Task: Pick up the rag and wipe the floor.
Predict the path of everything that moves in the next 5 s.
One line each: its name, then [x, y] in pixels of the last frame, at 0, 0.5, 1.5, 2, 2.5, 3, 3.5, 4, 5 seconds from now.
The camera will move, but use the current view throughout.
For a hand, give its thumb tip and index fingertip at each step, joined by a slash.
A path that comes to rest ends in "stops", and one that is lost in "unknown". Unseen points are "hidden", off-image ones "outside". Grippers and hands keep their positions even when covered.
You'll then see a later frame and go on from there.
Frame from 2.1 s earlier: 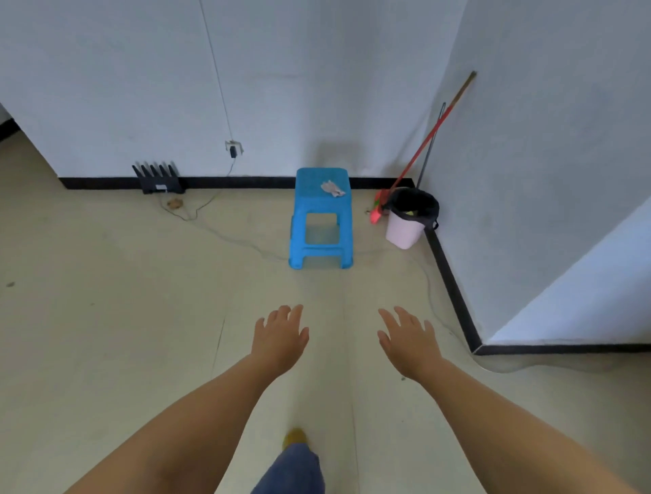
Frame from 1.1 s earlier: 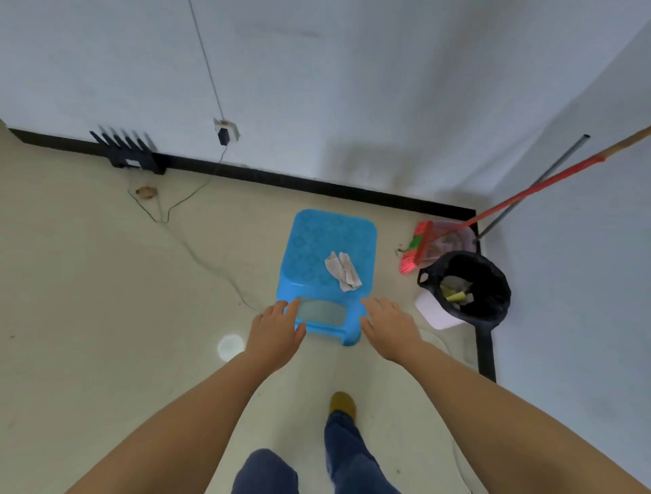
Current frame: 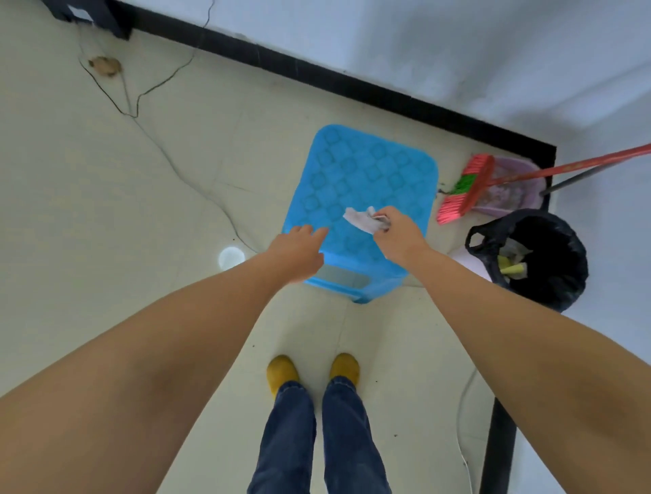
small white rag: [367, 219] [166, 270] hidden hidden hidden hidden hidden hidden outside
left hand: [320, 249]/[323, 224] [58, 385]/[37, 343] unknown
right hand: [379, 228]/[374, 221] [188, 271]/[176, 258] unknown

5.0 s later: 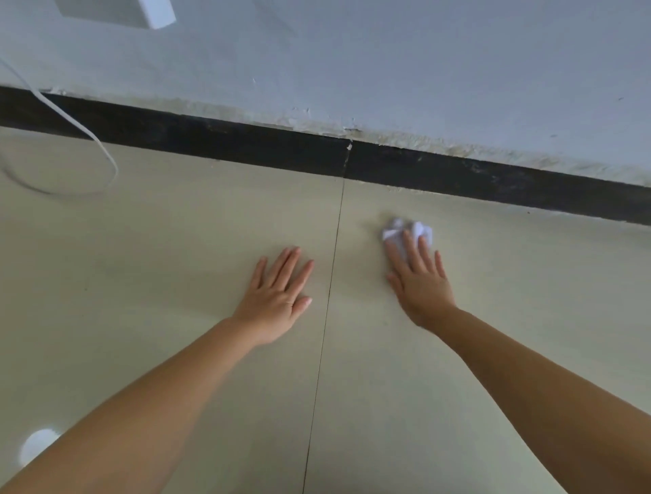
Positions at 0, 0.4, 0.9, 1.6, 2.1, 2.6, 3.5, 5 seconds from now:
small white rag: [408, 239] [305, 265] [313, 207] [250, 290] [478, 321] [536, 370] [368, 301] [378, 242]
left hand: [309, 297]/[306, 256] [245, 283]/[250, 254] [221, 279]/[233, 264] [190, 295]/[204, 272] [288, 280]/[288, 249] [317, 283]/[321, 252] [317, 288]/[317, 269] [337, 288]/[323, 248]
right hand: [391, 267]/[394, 235] [301, 309]/[296, 283] [281, 234]/[296, 204] [224, 335]/[235, 297] [433, 329]/[455, 311] [496, 379]/[514, 351] [351, 341]/[354, 303] [375, 279]/[368, 245]

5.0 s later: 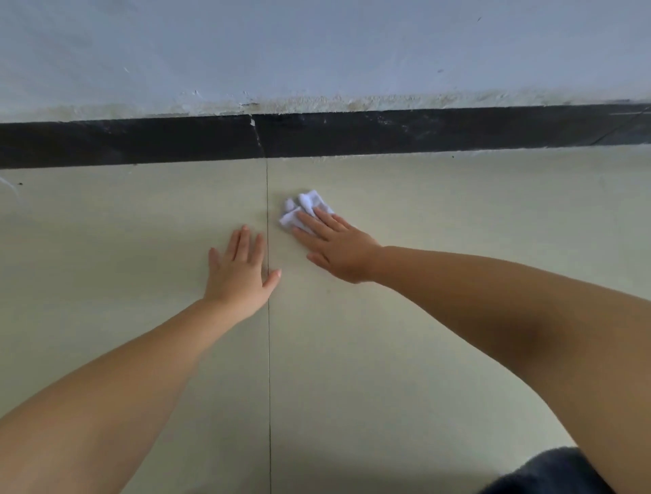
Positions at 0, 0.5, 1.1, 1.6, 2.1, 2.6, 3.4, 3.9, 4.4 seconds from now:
small white rag: [306, 213] [496, 226] [559, 266] [361, 340] [547, 308] [582, 323] [632, 217] [451, 194] [572, 203]
left hand: [277, 267]/[257, 230] [287, 267]/[254, 230] [356, 278]/[348, 245] [337, 279]/[350, 242] [359, 281]/[348, 248] [424, 293]/[423, 259] [414, 282]/[393, 249] [413, 289]/[385, 264] [416, 268]/[390, 249]
right hand: [310, 249]/[298, 218] [455, 244]/[471, 222] [530, 286]/[539, 254] [364, 393]/[345, 358] [501, 319]/[516, 292] [563, 356]/[555, 321] [594, 222]/[607, 199] [453, 227]/[434, 207] [536, 220]/[549, 193]

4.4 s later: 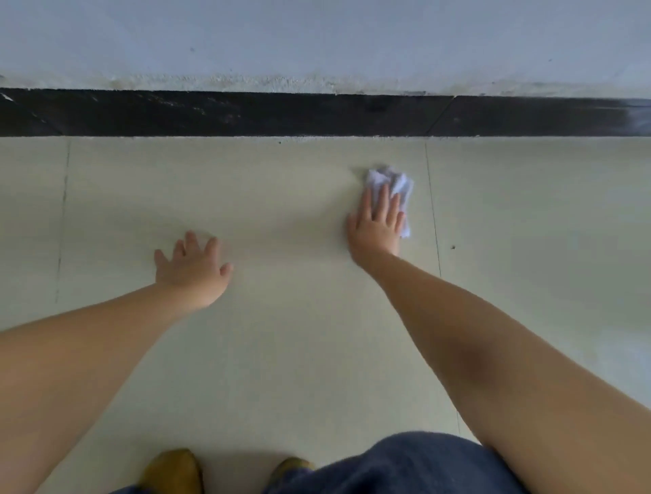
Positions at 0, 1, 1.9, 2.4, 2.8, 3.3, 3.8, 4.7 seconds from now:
small white rag: [389, 196] [314, 284] [338, 206] [561, 192] [416, 237] [452, 278] [625, 278] [549, 237]
left hand: [226, 259]/[209, 238] [322, 214]/[303, 181] [334, 280]/[317, 249] [347, 277]/[324, 252] [338, 276]/[322, 248] [341, 273]/[322, 249] [349, 273]/[322, 249] [461, 252]/[449, 218]
right hand: [353, 211]/[372, 184] [297, 330]/[296, 293] [356, 233]/[334, 211] [524, 201]/[540, 180] [425, 276]/[407, 248] [437, 316]/[434, 280] [586, 283]/[602, 264] [517, 257]/[527, 230]

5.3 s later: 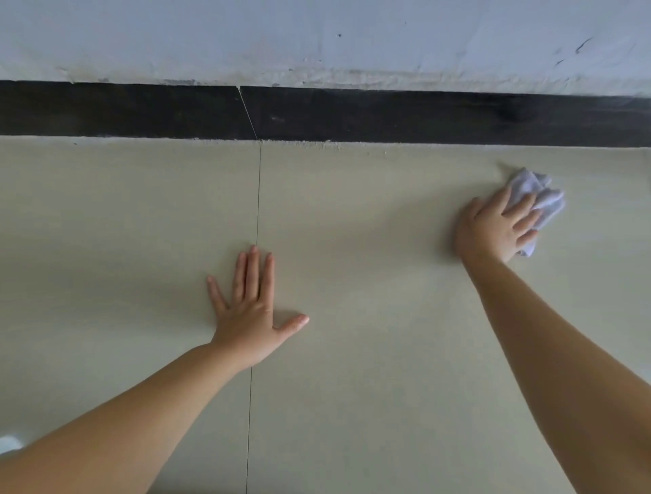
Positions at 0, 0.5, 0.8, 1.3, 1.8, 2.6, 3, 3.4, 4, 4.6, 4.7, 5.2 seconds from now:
small white rag: [533, 203] [466, 175] [512, 207] [477, 244] [310, 315] [425, 348] [443, 290] [507, 216] [453, 235] [564, 232] [611, 215] [522, 202]
left hand: [304, 314]/[261, 252] [306, 322]/[265, 252] [303, 316]/[266, 253] [297, 301]/[269, 250] [289, 288]/[272, 252] [319, 298]/[302, 260] [367, 338]/[355, 293] [369, 339]/[351, 293] [352, 337]/[340, 302] [351, 332]/[332, 301] [352, 333]/[332, 303] [362, 328]/[338, 305]
right hand: [477, 204]/[507, 189] [457, 214]/[451, 186] [464, 223]/[489, 196] [445, 270]/[460, 238] [281, 364]/[283, 318] [436, 403]/[420, 362] [407, 332]/[415, 290] [512, 263]/[495, 219] [478, 274]/[448, 248] [554, 273]/[544, 232] [570, 231]/[587, 200] [516, 241]/[502, 208]

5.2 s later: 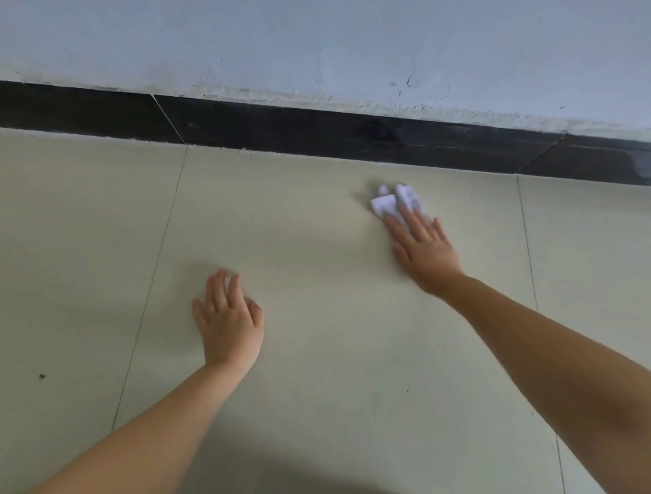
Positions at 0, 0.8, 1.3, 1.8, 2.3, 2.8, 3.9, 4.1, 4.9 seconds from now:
small white rag: [400, 208] [512, 210] [357, 300] [462, 303] [604, 377] [397, 358] [502, 223] [452, 210] [540, 237]
left hand: [250, 308]/[238, 289] [358, 294]/[345, 269] [355, 275]/[342, 262] [346, 284]/[344, 262] [349, 286]/[345, 260] [348, 287]/[343, 261] [418, 264]/[393, 224] [428, 280]/[389, 224] [427, 293]/[387, 226]
right hand: [396, 242]/[386, 213] [500, 237]/[500, 210] [340, 352]/[335, 320] [425, 336]/[437, 308] [565, 391]/[588, 360] [396, 414]/[388, 373] [472, 246]/[475, 230] [461, 243]/[442, 221] [547, 274]/[538, 242]

